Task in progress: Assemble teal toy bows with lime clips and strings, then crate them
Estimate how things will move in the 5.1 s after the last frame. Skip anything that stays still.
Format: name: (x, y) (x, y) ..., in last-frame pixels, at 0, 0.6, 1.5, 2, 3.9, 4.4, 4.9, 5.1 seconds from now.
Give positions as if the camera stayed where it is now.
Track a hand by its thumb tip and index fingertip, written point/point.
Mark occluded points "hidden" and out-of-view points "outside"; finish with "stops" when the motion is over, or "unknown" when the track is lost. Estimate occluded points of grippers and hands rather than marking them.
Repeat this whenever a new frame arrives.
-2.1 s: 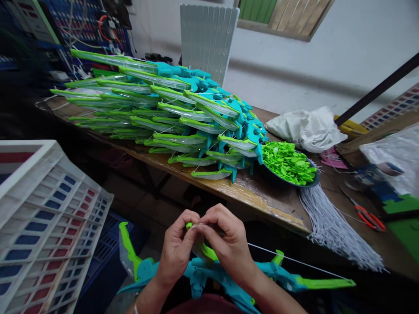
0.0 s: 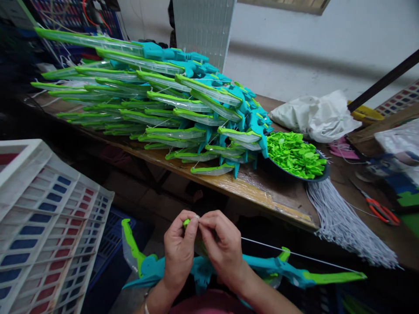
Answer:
teal and lime toy bow: (262, 265) (268, 267) (260, 264) (262, 264) (261, 48) hidden hidden hidden
teal and lime toy bow: (202, 270) (202, 270) (202, 270) (202, 270) hidden (210, 272) (206, 267) (206, 265)
left hand: (195, 218)/(198, 222) (196, 223)/(199, 234) (198, 218)/(198, 228) (199, 218)/(199, 228) outside unknown
right hand: (203, 225)/(197, 229) (203, 230)/(197, 234) (208, 222)/(206, 231) (201, 228)/(200, 224) unknown

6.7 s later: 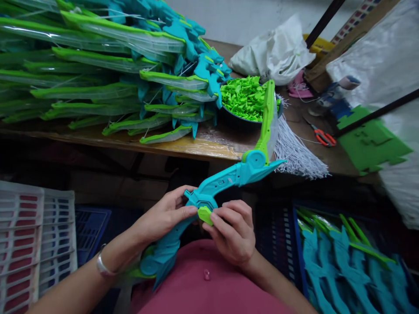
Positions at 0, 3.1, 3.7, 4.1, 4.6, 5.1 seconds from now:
teal and lime toy bow: (195, 203) (151, 236) (160, 234) (165, 235) (165, 239) (168, 238)
lime plastic clip: (206, 215) (140, 235) (156, 239) (161, 235) (163, 239) (166, 238)
left hand: (201, 208)/(203, 195) (144, 219)/(155, 214) (155, 218)/(169, 212) (163, 218)/(172, 211) (157, 226)/(171, 214) (159, 229)/(170, 210)
right hand: (210, 222)/(208, 217) (148, 238)/(145, 239) (166, 244)/(159, 244) (163, 244)/(162, 243) (170, 248)/(162, 249) (173, 246)/(163, 246)

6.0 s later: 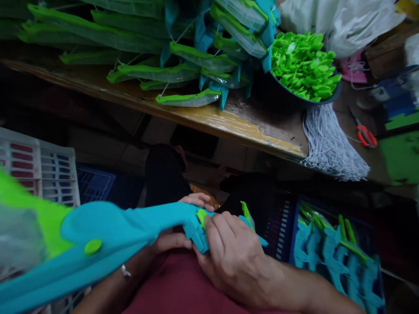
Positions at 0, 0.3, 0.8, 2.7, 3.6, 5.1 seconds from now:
teal and lime toy bow: (196, 223) (194, 241) (194, 248) (206, 190) hidden (182, 211)
lime plastic clip: (202, 216) (200, 233) (197, 239) (195, 198) hidden hidden
white bow string: hidden hidden hidden (238, 187) (233, 196) (221, 189)
left hand: (191, 252)/(202, 206) (192, 240)/(202, 228) (192, 264)/(196, 243) (222, 196)/(225, 189) unknown
right hand: (198, 244)/(205, 235) (205, 265)/(207, 245) (189, 269)/(201, 258) (240, 188)/(238, 195) (286, 169)/(277, 167) (258, 180)/(257, 179)

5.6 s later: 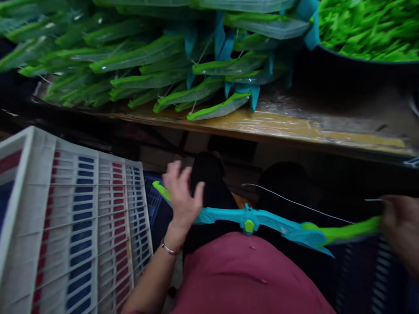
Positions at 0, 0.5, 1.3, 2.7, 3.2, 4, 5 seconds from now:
teal and lime toy bow: (238, 220) (263, 217) (250, 247) (278, 244) (286, 238) (291, 238) (292, 235)
lime plastic clip: hidden (264, 225) hidden hidden (293, 246) (298, 246) (299, 244)
white bow string: (278, 202) (303, 203) (263, 251) (284, 220) (295, 217) (299, 216) (297, 213)
left hand: (203, 186)/(192, 171) (162, 178)/(171, 179) (158, 228)/(170, 229) (193, 198)/(198, 194) (201, 197)/(203, 203) (203, 192)/(206, 207) (205, 191)/(207, 205)

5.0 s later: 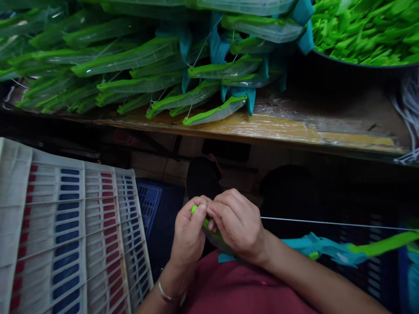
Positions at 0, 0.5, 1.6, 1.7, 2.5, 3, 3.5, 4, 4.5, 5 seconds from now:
white bow string: (308, 222) (305, 221) (304, 220) (304, 220) (306, 225) (306, 226) (304, 223) (297, 222) stops
left hand: (207, 202)/(210, 217) (207, 200)/(210, 213) (207, 200)/(211, 208) (206, 201)/(211, 209) (209, 207)/(211, 214) (209, 210)/(209, 216) (213, 207)/(212, 214) (214, 207)/(212, 210) stops
right hand: (212, 211)/(205, 209) (212, 208)/(204, 204) (212, 209)/(205, 208) (213, 211)/(202, 208) (210, 207)/(206, 210) (215, 212)/(209, 219) (217, 206)/(215, 217) (217, 205)/(214, 215) stops

